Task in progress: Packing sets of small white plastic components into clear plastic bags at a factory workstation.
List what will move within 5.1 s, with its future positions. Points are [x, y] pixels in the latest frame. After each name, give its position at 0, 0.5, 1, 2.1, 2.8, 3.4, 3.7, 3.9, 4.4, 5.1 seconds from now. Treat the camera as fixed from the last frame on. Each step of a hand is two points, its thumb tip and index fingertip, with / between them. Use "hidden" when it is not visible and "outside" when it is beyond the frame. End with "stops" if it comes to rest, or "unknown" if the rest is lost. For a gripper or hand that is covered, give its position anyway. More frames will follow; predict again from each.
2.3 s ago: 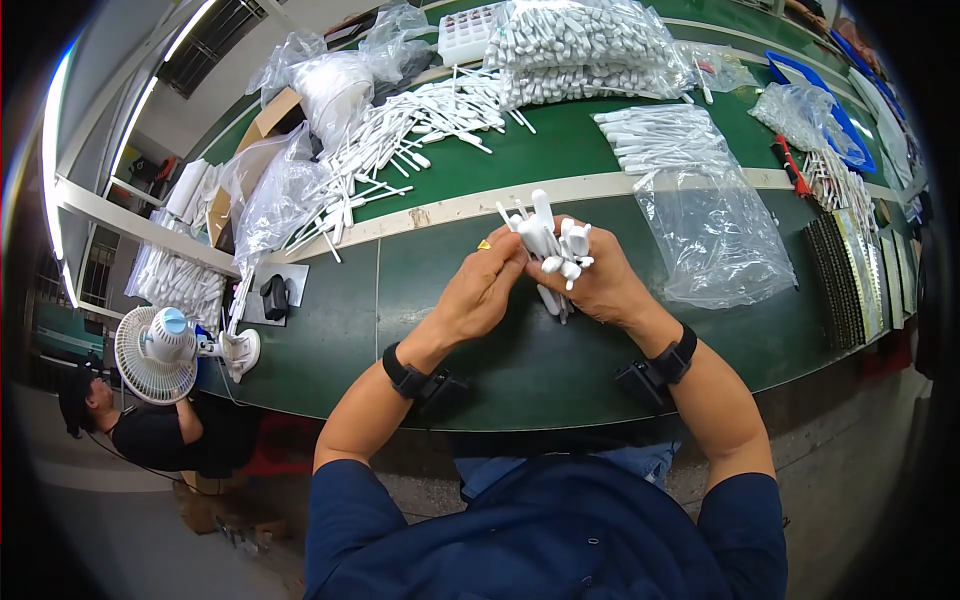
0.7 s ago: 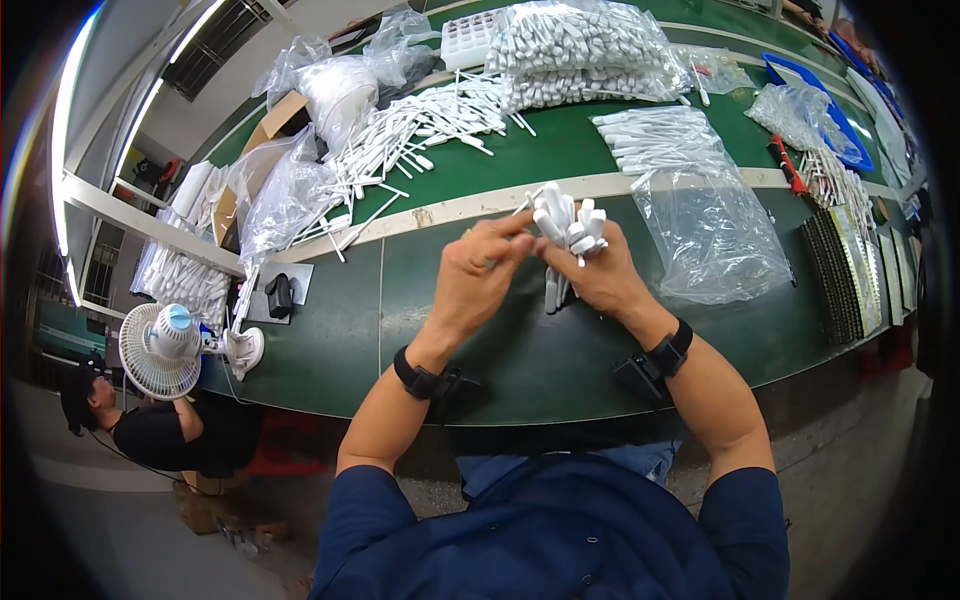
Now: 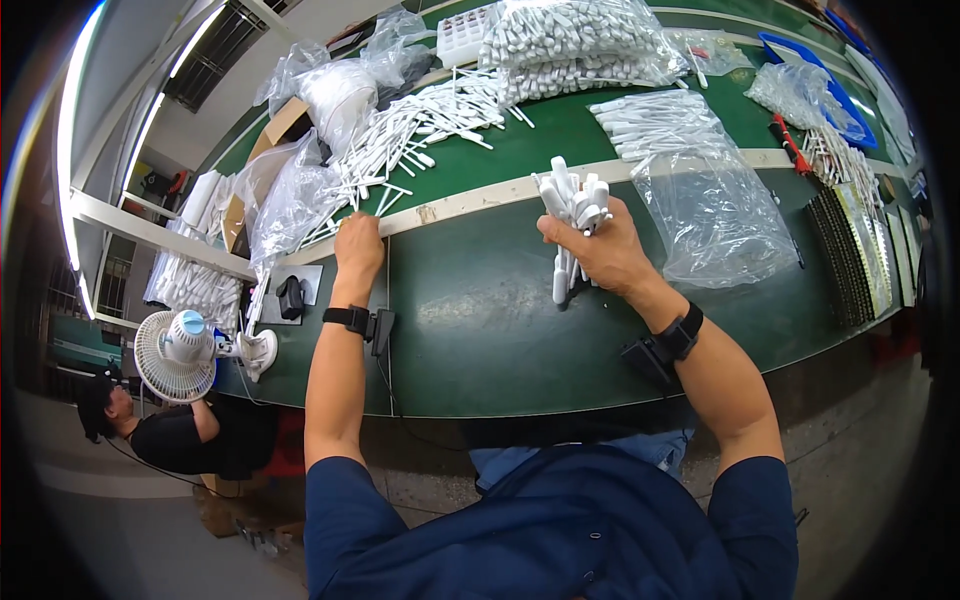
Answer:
bundle of white plastic sticks: [571, 213] [550, 226] [562, 235] [584, 241] [748, 264] [707, 212] [676, 176] [675, 170] [681, 189] hidden
left hand: [371, 225]/[374, 228] [509, 247]/[505, 256] [539, 274]/[529, 238] [568, 283]/[557, 239] [692, 242]/[675, 242] [690, 245]/[687, 247] [691, 251]/[690, 253] [688, 246]/[686, 250] [684, 255]/[679, 261] [683, 258]/[675, 264]
right hand: [541, 223]/[549, 222] [526, 239]/[527, 222] [535, 244]/[538, 221] [567, 271]/[563, 242] [714, 252]/[719, 245] [713, 227]/[705, 204] [678, 191]/[672, 169] [684, 184]/[679, 144] [709, 241]/[696, 198] [725, 248]/[717, 226]

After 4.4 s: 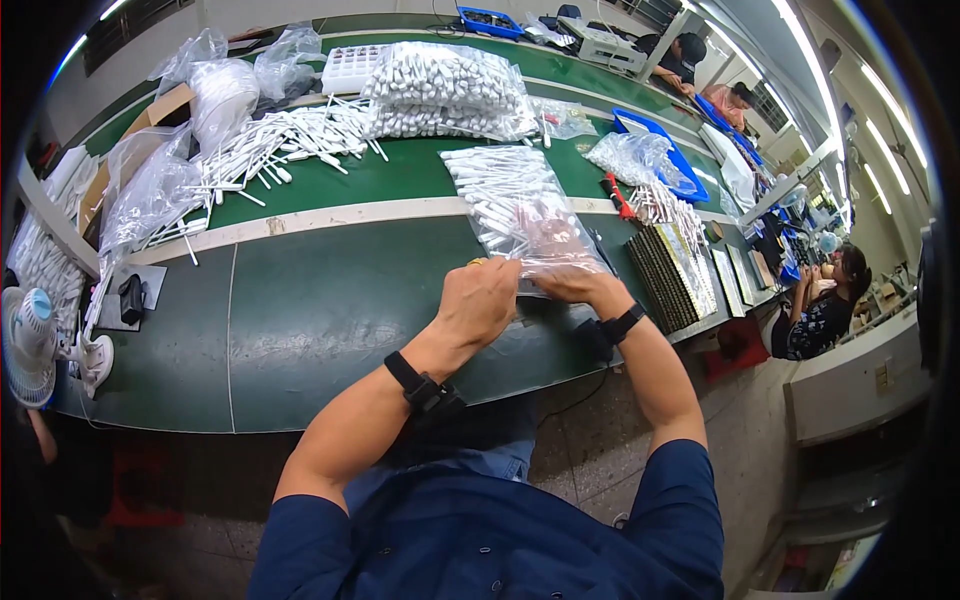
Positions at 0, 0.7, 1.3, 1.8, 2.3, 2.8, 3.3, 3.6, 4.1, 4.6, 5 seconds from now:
clear plastic bag partly filled with white sticks: [514, 214] [516, 221] [517, 220] [515, 221] [516, 222] [513, 221] [517, 220] [517, 220] [518, 207] [500, 104] [490, 109]
right hand: [533, 269]/[523, 233] [548, 275]/[540, 258] [563, 266]/[552, 250] [563, 274]/[554, 265] [543, 255]/[534, 244] [545, 262]/[527, 242] [546, 257]/[536, 243] [548, 264]/[546, 255] [598, 247]/[602, 258] [598, 68]/[600, 87] [583, 54]/[585, 72]

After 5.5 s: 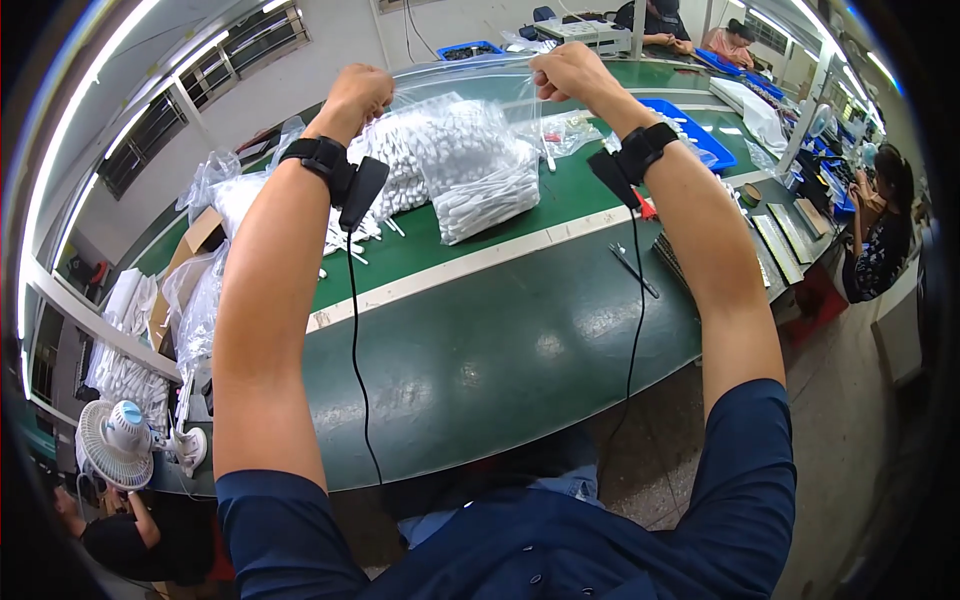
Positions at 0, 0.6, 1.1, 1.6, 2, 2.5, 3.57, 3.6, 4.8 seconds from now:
clear plastic bag partly filled with white sticks: [477, 157] [497, 187] [536, 284] stops
left hand: [389, 84]/[386, 93] [421, 153]/[421, 173] [517, 378]/[506, 386] [529, 382]/[510, 386] [393, 319]/[384, 338] [384, 315]/[385, 333] [362, 305]/[364, 327] [362, 304]/[365, 326] [375, 312]/[373, 321]
right hand: [532, 64]/[538, 84] [585, 144]/[596, 167] [629, 316]/[645, 322] [637, 326]/[653, 320] [421, 288]/[437, 274] [329, 213]/[347, 188] [338, 255]/[354, 234] [339, 257]/[354, 236] [355, 237]/[360, 231]

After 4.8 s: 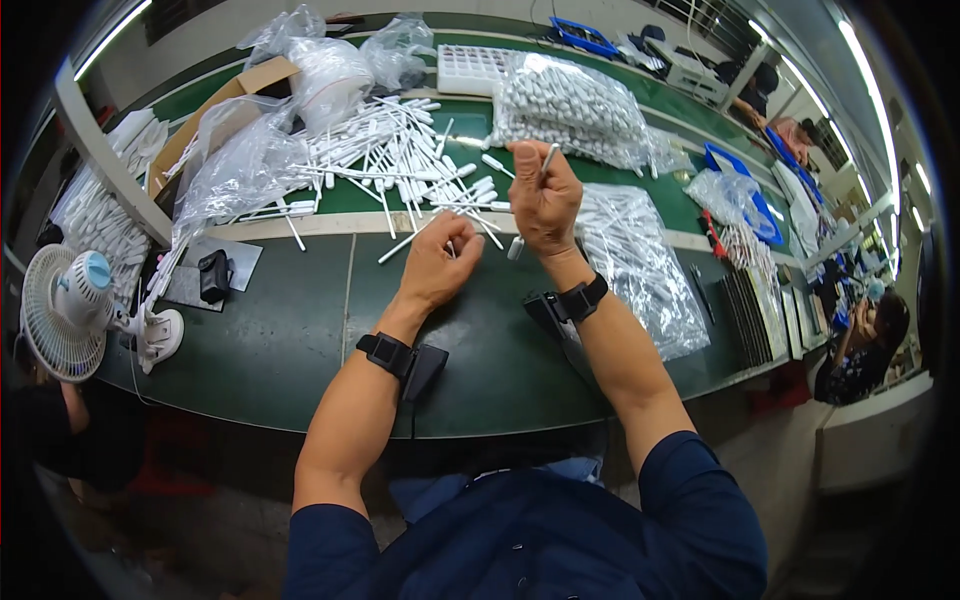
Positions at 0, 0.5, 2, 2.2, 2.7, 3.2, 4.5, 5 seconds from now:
bundle of white plastic sticks: [534, 195] [539, 238] [540, 243] [548, 235] [547, 233] [554, 228] [534, 230] [517, 241]
left hand: [481, 240]/[469, 248] [493, 269]/[490, 261] [496, 253]/[493, 261] [468, 237]/[467, 242] [431, 249]/[437, 249] [497, 209]/[497, 208] [379, 244]/[372, 251] [389, 238]/[379, 243]
right hand: [519, 152]/[514, 149] [522, 205]/[503, 220] [527, 206]/[516, 232] [539, 199]/[523, 226] [537, 201]/[524, 218] [542, 205]/[529, 204] [512, 216]/[515, 252] [492, 233]/[501, 260]

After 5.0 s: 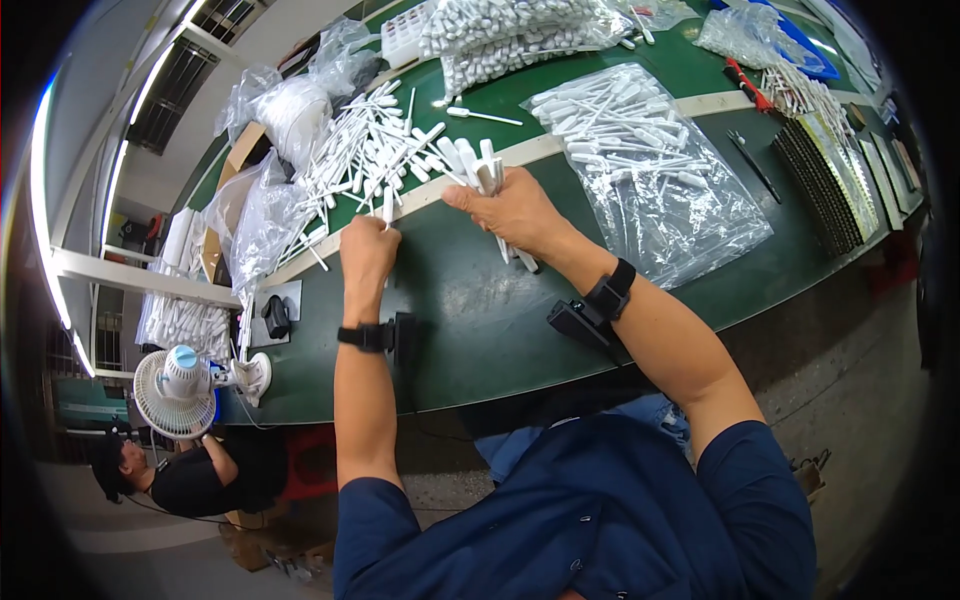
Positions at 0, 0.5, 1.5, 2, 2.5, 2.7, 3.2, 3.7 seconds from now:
bundle of white plastic sticks: [482, 186] [501, 162] [507, 164] [480, 168] [499, 151] [509, 152] [508, 149] [520, 141]
left hand: [389, 227]/[384, 235] [449, 184]/[445, 194] [469, 193]/[474, 184] [411, 152]/[405, 163] [410, 156]/[400, 160] [438, 161]/[436, 163] [469, 186]/[471, 183] [455, 185]/[453, 184]
right hand: [447, 193]/[477, 211] [466, 168]/[478, 179] [463, 159]/[469, 178] [460, 183]/[469, 180] [466, 163]/[482, 174] [469, 159]/[483, 166] [479, 161]/[493, 157] [485, 148]/[501, 157]

